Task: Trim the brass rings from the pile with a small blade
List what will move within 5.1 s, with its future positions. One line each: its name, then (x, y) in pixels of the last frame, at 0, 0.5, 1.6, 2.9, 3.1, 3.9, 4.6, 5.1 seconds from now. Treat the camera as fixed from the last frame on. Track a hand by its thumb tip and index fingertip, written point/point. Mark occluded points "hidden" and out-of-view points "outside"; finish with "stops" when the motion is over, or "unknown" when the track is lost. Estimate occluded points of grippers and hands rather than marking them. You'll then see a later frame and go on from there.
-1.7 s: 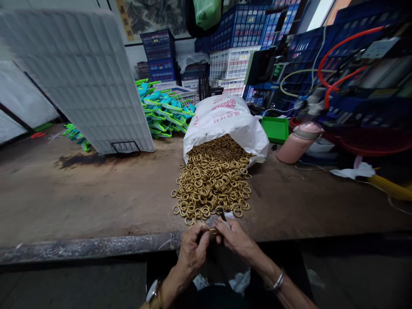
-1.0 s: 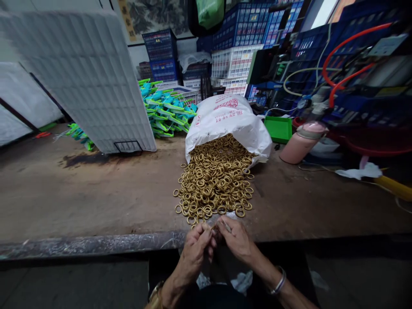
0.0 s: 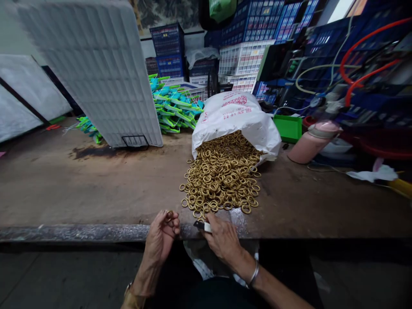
small blade with white-wrapped handle: (203, 226) (199, 222) (219, 221) (211, 215) (204, 216) (221, 219) (214, 227) (219, 212)
small bunch of brass rings: (170, 220) (176, 228) hidden (193, 247) (190, 245) hidden hidden hidden
brass ring: hidden hidden (208, 224) (201, 230) (196, 230) hidden hidden hidden
brass ring: hidden hidden hidden hidden hidden (209, 217) (206, 222) (208, 227)
left hand: (168, 211)/(170, 215) (177, 217)/(177, 221) (207, 224)/(208, 236) (197, 224)/(200, 231) (193, 223)/(196, 227) (210, 219)/(211, 226) (208, 219)/(208, 228) (205, 225)/(209, 236)
right hand: (208, 230)/(206, 222) (206, 227)/(202, 221) (208, 221)/(212, 227) (221, 221)/(211, 210) (214, 220)/(205, 205) (210, 215)/(213, 221) (221, 231)/(212, 229) (222, 215)/(217, 212)

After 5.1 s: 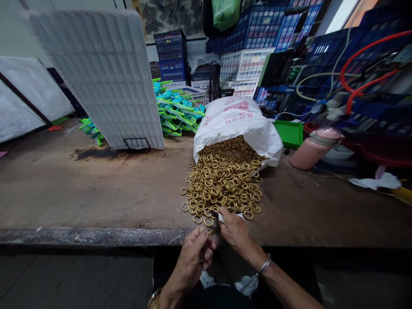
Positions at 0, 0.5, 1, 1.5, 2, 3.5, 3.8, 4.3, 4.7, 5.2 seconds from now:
small blade with white-wrapped handle: (220, 217) (208, 213) (216, 213) (208, 215) (212, 216) (232, 217) (215, 226) (220, 214) (210, 219) (221, 218)
small bunch of brass rings: hidden (195, 246) (196, 239) (193, 241) hidden hidden hidden (198, 257) (189, 252) (196, 244)
brass ring: hidden hidden hidden hidden hidden (221, 220) (215, 225) (205, 233) hidden hidden
left hand: (207, 231)/(211, 242) (197, 226)/(201, 229) (200, 218)/(198, 225) (197, 220)/(194, 227) (200, 222)/(196, 228) (222, 219)/(221, 228) (219, 219)/(215, 227) (202, 233)/(205, 241) (190, 230)/(195, 233) (200, 222)/(200, 223)
right hand: (224, 221)/(219, 217) (215, 218)/(210, 211) (215, 215)/(211, 212) (218, 221)/(210, 215) (220, 220)/(212, 215) (224, 215)/(224, 224) (227, 232)/(215, 228) (228, 219)/(220, 216) (217, 223)/(211, 216) (218, 218)/(213, 219)

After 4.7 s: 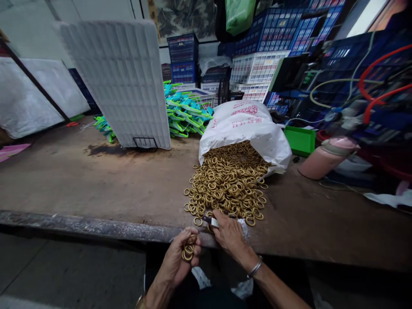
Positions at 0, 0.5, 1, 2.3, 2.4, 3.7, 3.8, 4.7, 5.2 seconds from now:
small blade with white-wrapped handle: (211, 221) (222, 221) (223, 224) (223, 223) (215, 228) (216, 227) (214, 227) (222, 222) (221, 222)
small bunch of brass rings: (188, 251) (196, 244) hidden (201, 248) (199, 247) (187, 239) (186, 237) hidden hidden
left hand: (191, 230)/(195, 233) (201, 223)/(201, 224) (209, 218)/(207, 217) (205, 225)/(206, 233) (205, 224)/(205, 232) (190, 218)/(193, 225) (188, 220)/(191, 222) (209, 223)/(208, 230) (209, 227)/(210, 235)
right hand: (218, 226)/(212, 219) (219, 221)/(214, 222) (215, 222)/(217, 230) (215, 222)/(213, 229) (217, 232)/(213, 234) (219, 228)/(216, 224) (216, 229)/(214, 224) (212, 220)/(214, 224) (210, 219)/(213, 228)

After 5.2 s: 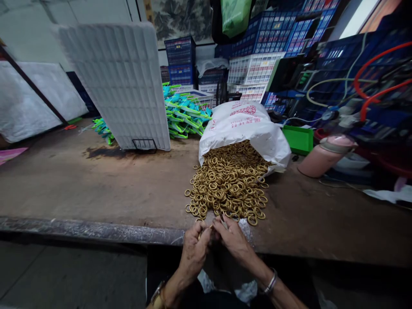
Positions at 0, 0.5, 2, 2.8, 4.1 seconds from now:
small blade with white-wrapped handle: (223, 222) (222, 225) (207, 229) (219, 227) (213, 228)
small bunch of brass rings: hidden hidden (177, 239) (194, 240) hidden
brass ring: hidden hidden hidden (205, 228) (207, 241)
left hand: (211, 227)/(213, 235) (212, 228)/(210, 239) (180, 221)/(182, 225) (207, 231)/(208, 237) (206, 238)/(205, 248)
right hand: (212, 220)/(215, 228) (211, 223)/(214, 230) (211, 231)/(208, 224) (208, 224)/(212, 231) (221, 238)/(214, 232)

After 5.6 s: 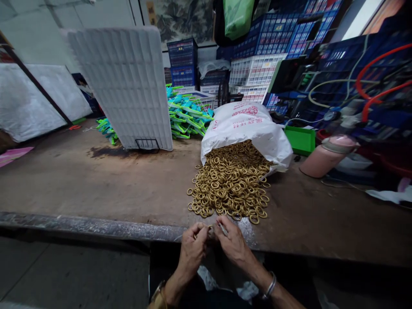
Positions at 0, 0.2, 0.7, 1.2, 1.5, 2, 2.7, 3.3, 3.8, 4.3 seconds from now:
small blade with white-wrapped handle: (223, 228) (222, 228) (217, 232) (215, 232) (220, 220) (208, 216) (232, 222) stops
left hand: (209, 226)/(208, 238) (212, 229)/(211, 238) (212, 226)/(209, 235) (212, 229)/(209, 241) (232, 265)/(228, 273) (230, 247)/(229, 243) (215, 225)/(214, 234) (219, 227)/(218, 223) (219, 231)/(224, 235) (222, 231)/(222, 238)
right hand: (213, 225)/(214, 229) (213, 225)/(216, 234) (220, 236)/(214, 236) (224, 238)/(216, 232) (227, 226)/(221, 222) (218, 220)/(212, 216) (220, 224)/(222, 231) (222, 222)/(226, 233) (224, 221)/(226, 235) (222, 222)/(224, 237)

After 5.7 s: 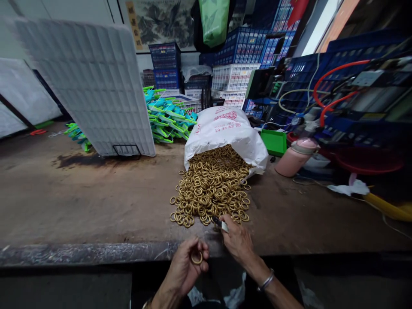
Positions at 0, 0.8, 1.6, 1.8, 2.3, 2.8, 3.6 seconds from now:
small blade with white-wrapped handle: (220, 224) (216, 235) (212, 234) (229, 221) (233, 211) (222, 229) (213, 226)
brass ring: (196, 257) hidden hidden (196, 266) (193, 264) hidden hidden
brass ring: hidden (204, 239) (206, 245) (205, 240) (196, 255) hidden hidden
brass ring: hidden hidden hidden hidden hidden (211, 229) (202, 225)
left hand: (198, 237)/(201, 247) (203, 237)/(204, 249) (206, 243)/(205, 255) (202, 240)/(205, 248) (196, 239)/(200, 248) (201, 225)/(201, 224) (202, 228)/(202, 239)
right hand: (224, 227)/(220, 224) (206, 231)/(209, 240) (223, 245)/(214, 238) (231, 224)/(226, 221) (234, 214)/(231, 213) (214, 227)/(212, 230) (203, 225)/(206, 231)

